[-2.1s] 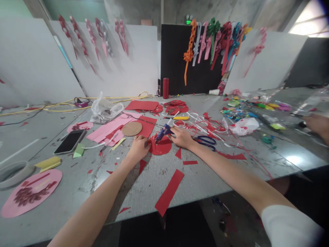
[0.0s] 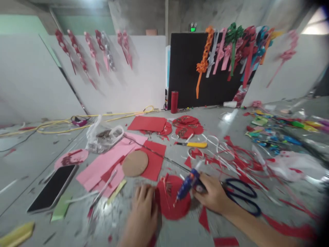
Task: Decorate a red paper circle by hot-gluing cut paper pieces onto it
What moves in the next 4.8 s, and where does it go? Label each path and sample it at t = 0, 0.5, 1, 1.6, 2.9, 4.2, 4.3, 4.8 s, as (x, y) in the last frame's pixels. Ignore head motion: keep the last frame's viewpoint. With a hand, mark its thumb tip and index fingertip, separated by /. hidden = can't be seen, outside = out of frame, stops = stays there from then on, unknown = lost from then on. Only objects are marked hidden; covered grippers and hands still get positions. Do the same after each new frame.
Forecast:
blue hot glue gun: (189, 183) (183, 177) stops
small dark red paper piece: hidden hidden hidden (123, 188) (144, 189) (165, 193) stops
left hand: (153, 205)/(160, 193) (154, 201)/(159, 194) (153, 199)/(159, 192) (121, 197)/(123, 196) (144, 195)/(147, 192) (165, 195)/(166, 194) stops
right hand: (195, 189)/(191, 178) (188, 185)/(188, 177) stops

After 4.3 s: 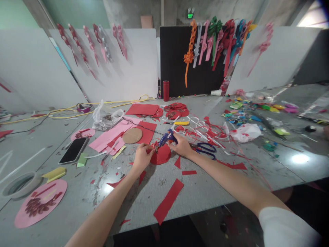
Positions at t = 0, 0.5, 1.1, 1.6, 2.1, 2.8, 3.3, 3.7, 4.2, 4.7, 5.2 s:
left hand: (153, 150)/(154, 150) (152, 149)/(153, 150) (153, 150)/(154, 150) (154, 150)/(155, 152) (146, 155)/(155, 154) (147, 155)/(157, 153) (147, 156)/(159, 155) (148, 156)/(159, 155) (148, 156)/(159, 155) (149, 156)/(158, 155) (155, 152)/(158, 154)

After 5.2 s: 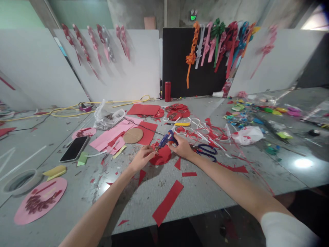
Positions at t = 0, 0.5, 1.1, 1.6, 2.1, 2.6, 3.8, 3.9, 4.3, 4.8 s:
left hand: (156, 152)/(159, 155) (151, 149)/(151, 151) (151, 148)/(152, 150) (149, 146)/(149, 148) (110, 133)/(111, 137) (121, 135)/(119, 137) (147, 163)/(148, 150) (147, 163)/(149, 149) (149, 161)/(149, 148) (153, 156)/(151, 147)
right hand: (169, 144)/(172, 142) (169, 143)/(171, 142) (164, 149)/(170, 140) (162, 153)/(168, 139) (162, 153)/(168, 139) (163, 149)/(169, 138) (169, 142)/(172, 141) (169, 142)/(172, 140) (169, 142)/(172, 140) (167, 143)/(172, 135)

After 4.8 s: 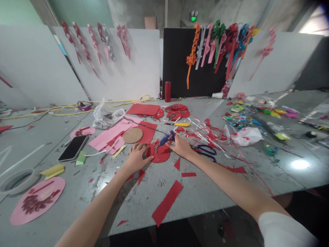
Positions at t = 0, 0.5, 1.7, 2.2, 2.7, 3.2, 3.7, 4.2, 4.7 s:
left hand: (153, 156)/(151, 147) (153, 159)/(152, 149) (142, 152)/(148, 147) (146, 153)/(153, 153) (146, 154)/(152, 154) (146, 154)/(152, 154) (146, 154)/(152, 154) (145, 152)/(151, 151) (130, 146)/(133, 145)

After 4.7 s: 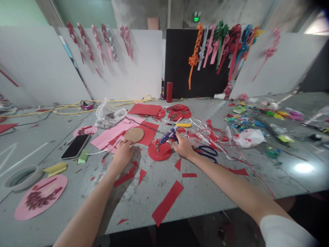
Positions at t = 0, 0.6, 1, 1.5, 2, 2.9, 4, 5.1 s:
small dark red paper piece: hidden hidden (124, 149) (123, 147) (133, 146) (153, 145) (155, 148) (155, 148)
left hand: (132, 146)/(135, 144) (119, 147)/(118, 148) (124, 152)/(122, 151) (122, 151)/(123, 152) (124, 152)/(127, 147) (153, 145)/(155, 145) (153, 150)/(156, 148) (153, 150)/(157, 149)

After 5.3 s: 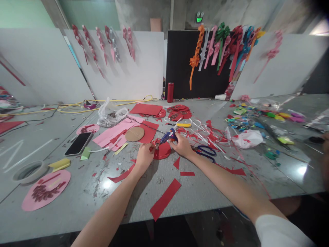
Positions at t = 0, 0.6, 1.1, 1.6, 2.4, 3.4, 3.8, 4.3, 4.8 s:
left hand: (153, 149)/(156, 148) (149, 150)/(156, 146) (149, 153)/(159, 151) (149, 153)/(159, 152) (149, 153)/(159, 152) (149, 153)/(159, 151) (150, 153)/(159, 151) (148, 150)/(155, 145) (146, 149)/(150, 143)

